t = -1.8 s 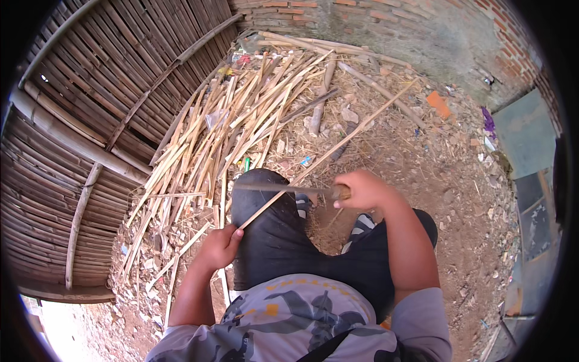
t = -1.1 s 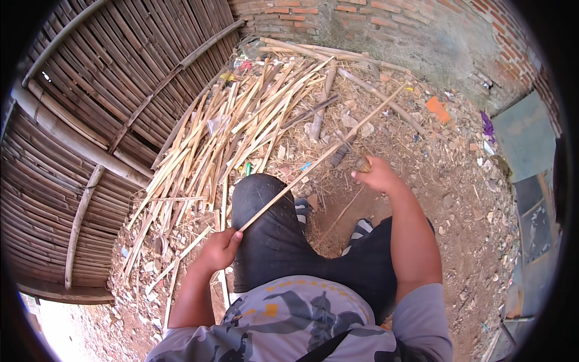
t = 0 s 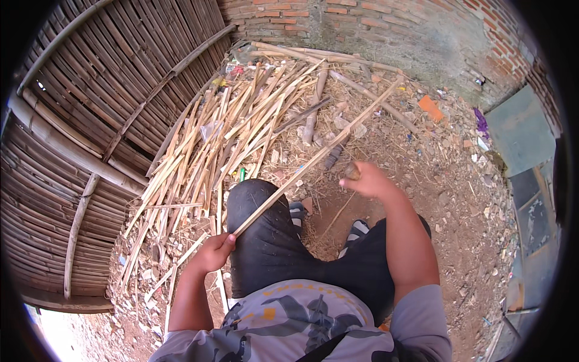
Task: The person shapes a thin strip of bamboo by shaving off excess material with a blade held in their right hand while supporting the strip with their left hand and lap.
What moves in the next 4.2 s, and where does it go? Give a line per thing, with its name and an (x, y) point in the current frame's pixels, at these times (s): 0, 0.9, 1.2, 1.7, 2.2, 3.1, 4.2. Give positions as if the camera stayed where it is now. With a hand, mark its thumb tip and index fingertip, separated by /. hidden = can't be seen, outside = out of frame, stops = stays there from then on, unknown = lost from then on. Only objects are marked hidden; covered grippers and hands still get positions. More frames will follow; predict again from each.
machete with wooden handle: (344, 163) (343, 152) (285, 195) (285, 197) (286, 197) (329, 153) (351, 155)
right hand: (343, 184)/(348, 172) (344, 176)/(348, 164) (326, 205)/(331, 192) (327, 207)/(334, 192) (327, 208)/(333, 195) (341, 183)/(350, 176) (349, 174)/(354, 166)

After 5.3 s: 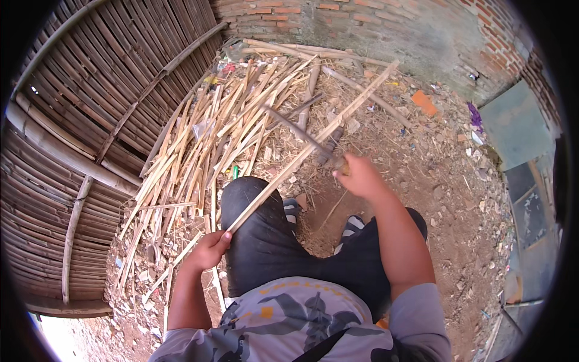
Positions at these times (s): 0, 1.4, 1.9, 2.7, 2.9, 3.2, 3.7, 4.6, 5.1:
long thin bamboo strip: (309, 149) (307, 149) (307, 152) (309, 153) (312, 156) (318, 169) (313, 185) stops
machete with wooden handle: (309, 139) (348, 155) (341, 151) (297, 159) (331, 168) (341, 120) (349, 115) (343, 115) (341, 114)
left hand: (231, 234)/(228, 248) (231, 233)/(227, 246) (234, 237)/(226, 245) (238, 238)/(228, 247) (241, 243)/(227, 248) (244, 251)/(229, 252) (352, 316)/(349, 276) (445, 356)/(456, 321) (424, 344)/(437, 307)
right hand: (336, 175)/(343, 166) (346, 171)/(349, 161) (345, 173)/(350, 167) (328, 186)/(336, 175) (324, 182)/(327, 171) (328, 165)/(331, 163) (332, 160)/(338, 158) (331, 162)/(336, 160) (330, 163)/(334, 161)

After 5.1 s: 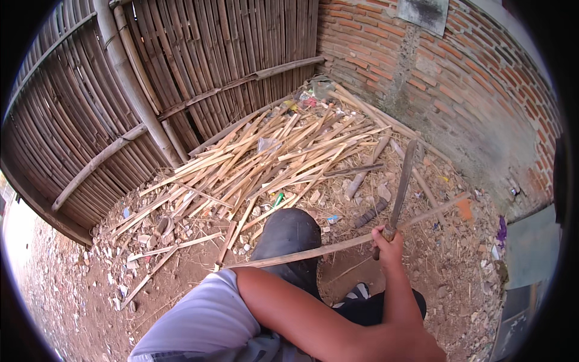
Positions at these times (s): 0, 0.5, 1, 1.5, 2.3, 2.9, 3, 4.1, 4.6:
long thin bamboo strip: (351, 243) (360, 238) (365, 234) (359, 224) (356, 224) (353, 218) stops
machete with wooden handle: (401, 195) (392, 195) (388, 190) (329, 227) (317, 236) (305, 243) (304, 244) (339, 218) (323, 230)
left hand: outside (274, 274)/(262, 248) (253, 265)/(245, 263) (255, 266)/(244, 270) (258, 263)/(247, 271) (272, 263)/(253, 264) (273, 262)/(253, 264) (272, 260)/(255, 263) (260, 264)/(243, 268)
right hand: (374, 230)/(377, 230) (369, 230)/(371, 230) (373, 233)/(378, 222) (362, 255)/(368, 245) (343, 263)/(350, 255) (341, 265)/(347, 256) (341, 264)/(347, 256) (363, 249)/(367, 241) (361, 251)/(363, 243)

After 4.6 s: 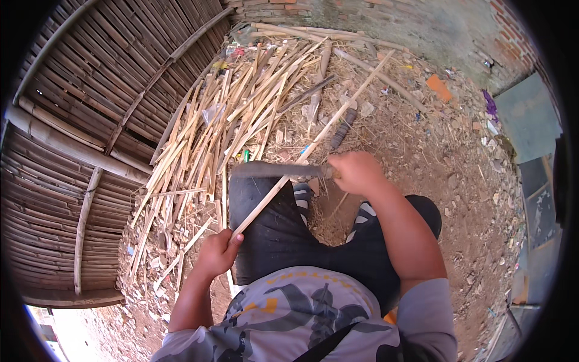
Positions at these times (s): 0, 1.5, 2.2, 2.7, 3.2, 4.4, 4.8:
long thin bamboo strip: (315, 145) (316, 150) (304, 150) (307, 148) (311, 142) (319, 131) (316, 134)
machete with wooden handle: (289, 170) (286, 179) (339, 150) (295, 161) (355, 135) (346, 91) (341, 104)
right hand: (341, 174)/(339, 164) (334, 180)/(337, 169) (338, 171)/(343, 158) (332, 181)/(335, 168) (350, 157)/(356, 150) (369, 132)/(375, 132) (363, 145)/(370, 138)

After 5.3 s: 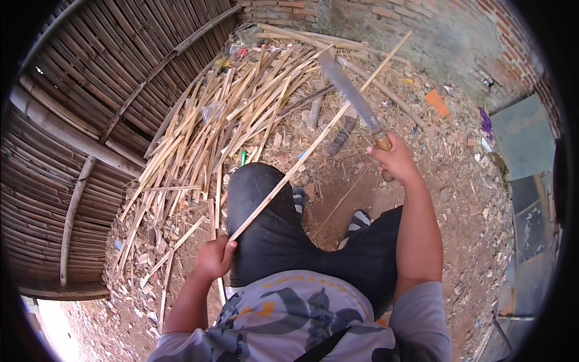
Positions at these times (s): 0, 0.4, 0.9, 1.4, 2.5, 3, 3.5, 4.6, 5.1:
long thin bamboo strip: (320, 138) (317, 141) (311, 146) (309, 144) hidden (300, 140) (303, 123) (325, 108) (327, 108)
machete with wooden handle: (357, 102) (319, 139) (301, 158) (284, 186) (296, 168) (297, 165) (289, 162) (291, 161) (295, 153)
left hand: (235, 242)/(226, 250) (237, 244)/(226, 250) (248, 255)/(226, 253) (251, 258)/(228, 253) unknown
right hand: (367, 151)/(373, 146) (352, 172)/(357, 164) (341, 184)/(342, 170) (329, 202)/(330, 185) (334, 196)/(337, 182) (335, 197)/(338, 185) (328, 197)/(330, 181) (337, 188)/(339, 170) (338, 185)/(341, 170)

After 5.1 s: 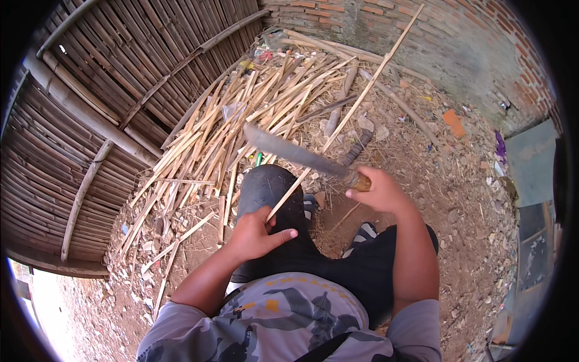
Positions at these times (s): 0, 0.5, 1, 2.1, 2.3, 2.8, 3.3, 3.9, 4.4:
long thin bamboo strip: (346, 119) (350, 120) (336, 121) (337, 124) (335, 136) (329, 154) (333, 158) stops
machete with wooden handle: (310, 159) (319, 155) (332, 133) (303, 170) (320, 151) (313, 170) (306, 175) (320, 157) (310, 174)
left hand: (295, 235)/(268, 227) (290, 238)/(264, 228) (271, 243)/(245, 236) (272, 244)/(246, 237) (260, 253)/(236, 248) (242, 253)/(232, 259) stops
right hand: (348, 194)/(353, 180) (356, 186)/(366, 174) (357, 176)/(368, 160) (348, 195)/(352, 176) (363, 183)/(366, 165) (356, 185)/(361, 170) (350, 193)/(354, 176) (356, 186)/(366, 176) (360, 187)/(363, 173)

